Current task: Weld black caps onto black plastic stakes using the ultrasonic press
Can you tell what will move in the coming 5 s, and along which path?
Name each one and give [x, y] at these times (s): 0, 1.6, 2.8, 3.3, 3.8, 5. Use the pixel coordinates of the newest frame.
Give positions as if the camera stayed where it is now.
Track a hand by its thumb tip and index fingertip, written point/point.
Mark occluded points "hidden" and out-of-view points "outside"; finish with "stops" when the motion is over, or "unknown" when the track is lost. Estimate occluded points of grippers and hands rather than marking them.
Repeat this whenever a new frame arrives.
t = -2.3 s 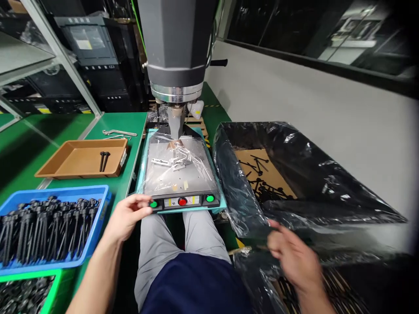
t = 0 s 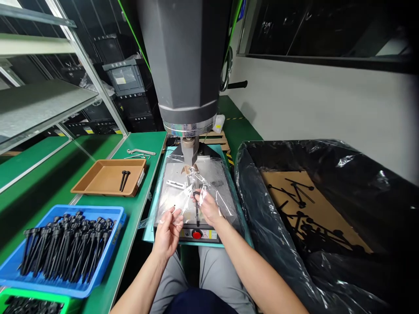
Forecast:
black plastic stake: [197, 209] hidden [192, 179] stops
left hand: [173, 212]/[173, 207] [168, 208]/[170, 204] [165, 224]/[163, 218] [162, 235]/[152, 229] [163, 232]/[156, 228] [162, 219]/[162, 212]

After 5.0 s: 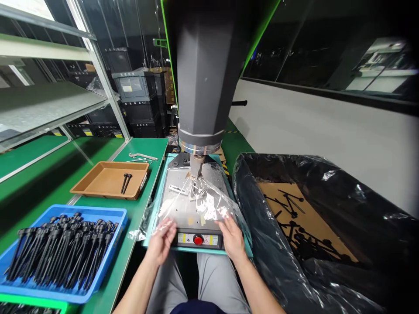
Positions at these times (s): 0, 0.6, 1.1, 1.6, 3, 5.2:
clear plastic film sheet: [193, 201] [191, 195] [189, 191] hidden [189, 199] [189, 199]
black plastic stake: [195, 186] [195, 186] [194, 186] [189, 219] [167, 242] hidden
left hand: [166, 223]/[165, 216] [173, 208]/[181, 205] [166, 196]/[175, 194] unknown

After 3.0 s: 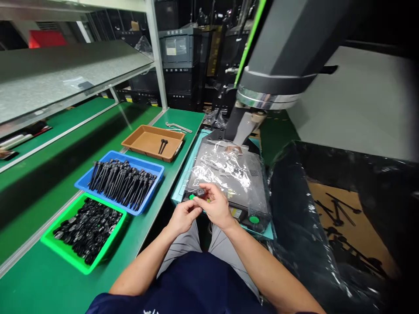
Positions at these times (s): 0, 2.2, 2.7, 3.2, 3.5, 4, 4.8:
black plastic stake: hidden hidden hidden [344, 300] [224, 215] [215, 219] [232, 229]
round black cap: hidden hidden [141, 201] [206, 198] [203, 200] [207, 211] [227, 204]

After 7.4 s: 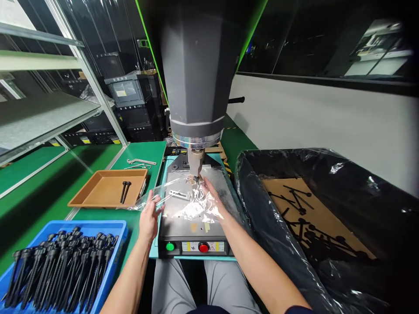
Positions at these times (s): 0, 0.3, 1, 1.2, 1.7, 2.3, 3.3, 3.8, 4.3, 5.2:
clear plastic film sheet: [185, 197] [179, 187] [185, 191] [185, 192] [186, 195] [187, 197] [192, 197] stops

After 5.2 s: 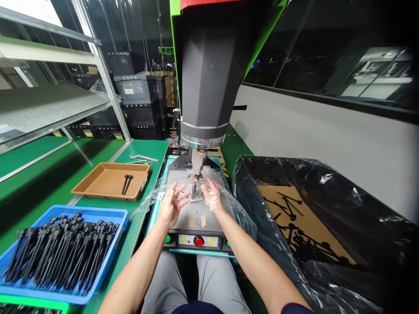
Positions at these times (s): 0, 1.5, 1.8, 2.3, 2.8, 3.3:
black plastic stake: [196, 188] [188, 251] [185, 264] [182, 271] [177, 264] [176, 261]
round black cap: [199, 178] [192, 247] [186, 259] [182, 266] [177, 256] [176, 255]
left hand: [172, 188]/[177, 182] [180, 248]/[182, 241] [186, 273]/[185, 268] [182, 275]/[183, 269] [179, 276]/[182, 271] [178, 281]/[181, 273]
right hand: [202, 186]/[203, 178] [184, 257]/[187, 244] [177, 269]/[180, 249] [177, 278]/[177, 262] [176, 269]/[175, 253] [168, 269]/[173, 250]

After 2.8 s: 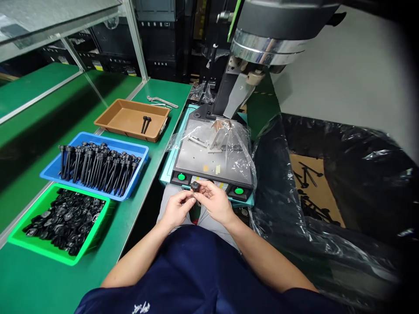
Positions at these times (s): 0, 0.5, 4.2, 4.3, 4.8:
black plastic stake: hidden hidden hidden [252, 211] [210, 194]
round black cap: hidden hidden [208, 177] [211, 182] [204, 190]
left hand: [196, 199]/[197, 197] [195, 201]/[196, 198] [207, 182]/[206, 174] [211, 188]/[212, 179] [205, 195]/[206, 186]

